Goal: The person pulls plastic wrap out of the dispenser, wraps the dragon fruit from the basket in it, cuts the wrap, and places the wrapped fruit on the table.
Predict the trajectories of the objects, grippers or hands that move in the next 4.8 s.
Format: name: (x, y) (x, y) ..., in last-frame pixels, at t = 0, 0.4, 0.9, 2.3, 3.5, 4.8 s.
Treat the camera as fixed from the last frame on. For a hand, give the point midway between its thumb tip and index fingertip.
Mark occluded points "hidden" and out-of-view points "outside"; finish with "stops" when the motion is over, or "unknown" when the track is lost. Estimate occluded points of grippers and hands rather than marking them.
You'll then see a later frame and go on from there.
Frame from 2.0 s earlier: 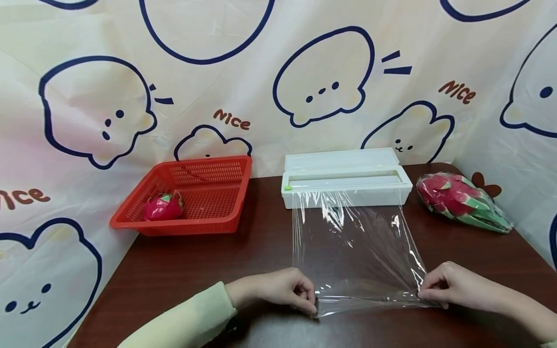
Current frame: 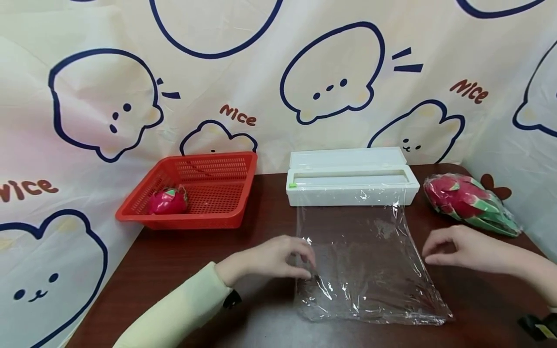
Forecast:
left hand: (307, 273) (310, 232) (308, 250) (297, 242) (179, 180) (172, 197)
right hand: (418, 259) (382, 219) (386, 243) (396, 248) stops

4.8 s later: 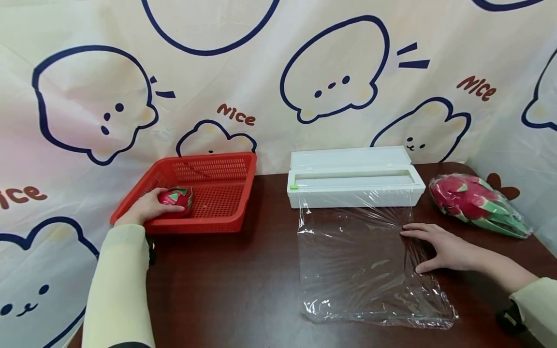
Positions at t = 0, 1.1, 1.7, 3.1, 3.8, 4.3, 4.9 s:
pink and green dragon fruit: (174, 201) (183, 190) (183, 164) (318, 196) (360, 225) (361, 230) (365, 232)
left hand: (169, 200) (177, 192) (175, 163) (309, 197) (352, 223) (353, 228) (360, 230)

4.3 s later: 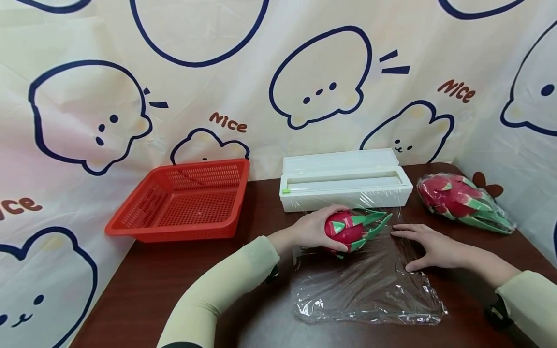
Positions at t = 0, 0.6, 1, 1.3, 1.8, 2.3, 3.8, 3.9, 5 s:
clear plastic wrap sheet: (357, 263) (357, 263) (357, 263) (357, 263) (357, 263) (356, 263) (352, 238) (353, 236) (353, 228)
left hand: (343, 228) (351, 230) (352, 232) (328, 225) (306, 294) (297, 318) (286, 258) (285, 254) (287, 216)
right hand: (391, 251) (395, 253) (404, 250) (409, 256) (418, 296) (422, 316) (423, 259) (423, 255) (398, 205)

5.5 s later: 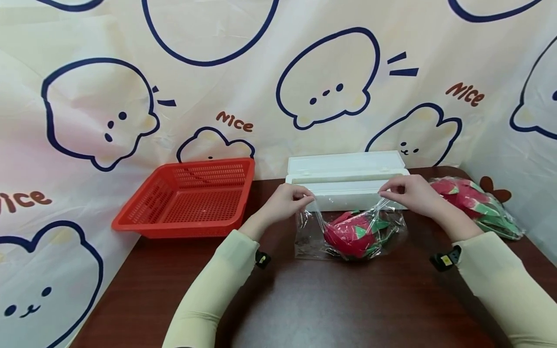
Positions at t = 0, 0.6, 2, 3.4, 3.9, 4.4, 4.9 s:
pink and green dragon fruit: (353, 235) (353, 235) (353, 235) (353, 235) (353, 235) (349, 226) (346, 223)
left hand: (309, 201) (326, 207) (329, 230) (331, 222) (334, 232) (328, 222) (325, 214)
right hand: (375, 195) (356, 204) (352, 219) (374, 214) (366, 227) (356, 221) (350, 220)

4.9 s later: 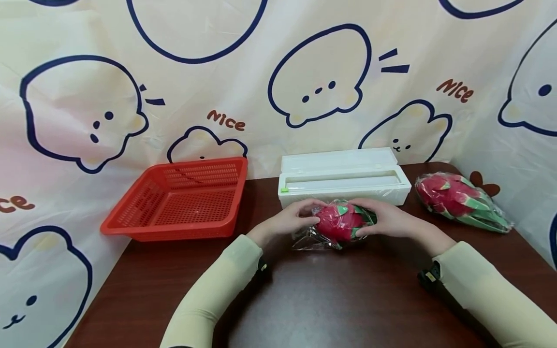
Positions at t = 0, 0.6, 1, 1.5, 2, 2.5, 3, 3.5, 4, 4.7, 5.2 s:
right hand: (345, 218) (341, 212) (339, 209) (348, 211) (349, 211) (385, 216) (389, 214) (375, 201) (373, 198) (363, 209) (341, 205)

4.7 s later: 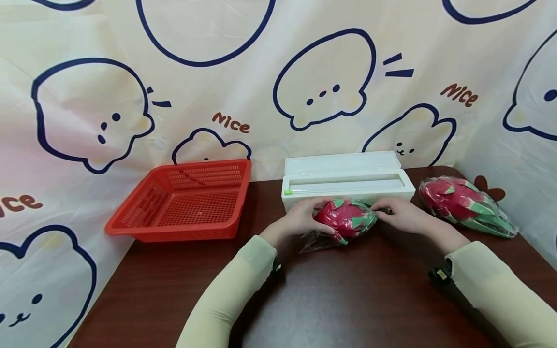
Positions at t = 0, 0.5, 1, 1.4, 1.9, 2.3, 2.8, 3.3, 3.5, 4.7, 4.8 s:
left hand: (330, 215) (331, 216) (329, 215) (309, 211) (299, 252) (298, 249) (302, 228) (309, 207) (306, 215) (311, 216) (311, 216)
right hand: (367, 212) (345, 207) (337, 212) stops

